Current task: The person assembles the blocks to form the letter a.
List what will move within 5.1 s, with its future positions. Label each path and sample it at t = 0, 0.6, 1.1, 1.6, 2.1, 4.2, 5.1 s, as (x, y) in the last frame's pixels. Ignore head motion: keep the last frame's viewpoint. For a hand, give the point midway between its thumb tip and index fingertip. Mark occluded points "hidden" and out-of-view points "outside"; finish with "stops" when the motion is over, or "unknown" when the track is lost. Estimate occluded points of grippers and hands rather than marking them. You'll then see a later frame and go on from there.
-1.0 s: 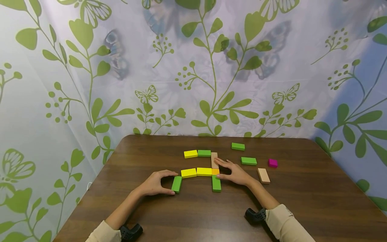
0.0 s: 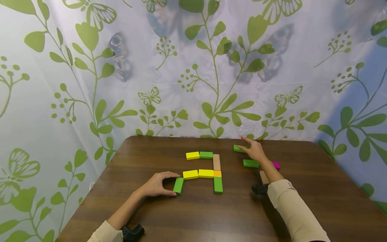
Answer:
green rectangular block: (239, 149) (241, 149) (233, 149) (201, 178) (189, 199) (184, 200) (184, 201)
right hand: (243, 142) (245, 149) (237, 151) (205, 180) (192, 200) (189, 204) (198, 172)

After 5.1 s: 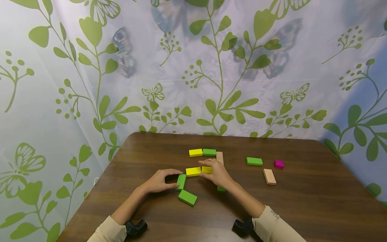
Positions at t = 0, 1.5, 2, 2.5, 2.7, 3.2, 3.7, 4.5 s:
right hand: (201, 170) (201, 171) (201, 171) (195, 184) (191, 198) (190, 202) (190, 203) (193, 199)

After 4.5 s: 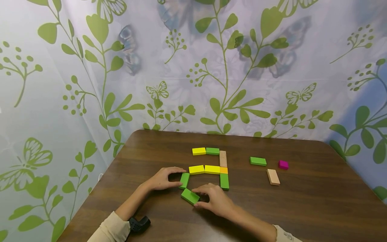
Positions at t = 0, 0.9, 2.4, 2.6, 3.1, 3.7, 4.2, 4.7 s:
green rectangular block: (258, 161) (258, 161) (219, 186) (213, 195) (210, 200) stops
right hand: (196, 198) (253, 153) (220, 187) (213, 197) (210, 203) (210, 203) (220, 187) (262, 155)

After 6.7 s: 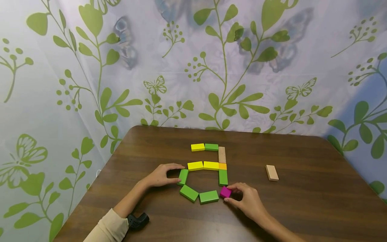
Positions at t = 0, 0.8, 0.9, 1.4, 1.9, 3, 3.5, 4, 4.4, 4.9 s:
right hand: (229, 196) (231, 196) (231, 197) (230, 195) (228, 195) (229, 192) (253, 169) (275, 168) (277, 172) (276, 174)

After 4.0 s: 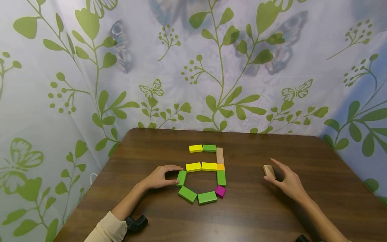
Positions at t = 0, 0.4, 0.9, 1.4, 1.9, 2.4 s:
plain wooden block: (269, 172) (271, 175) (271, 175) (253, 181) (240, 198) (238, 200)
right hand: (272, 169) (274, 174) (273, 175) (256, 182) (242, 199) (242, 201)

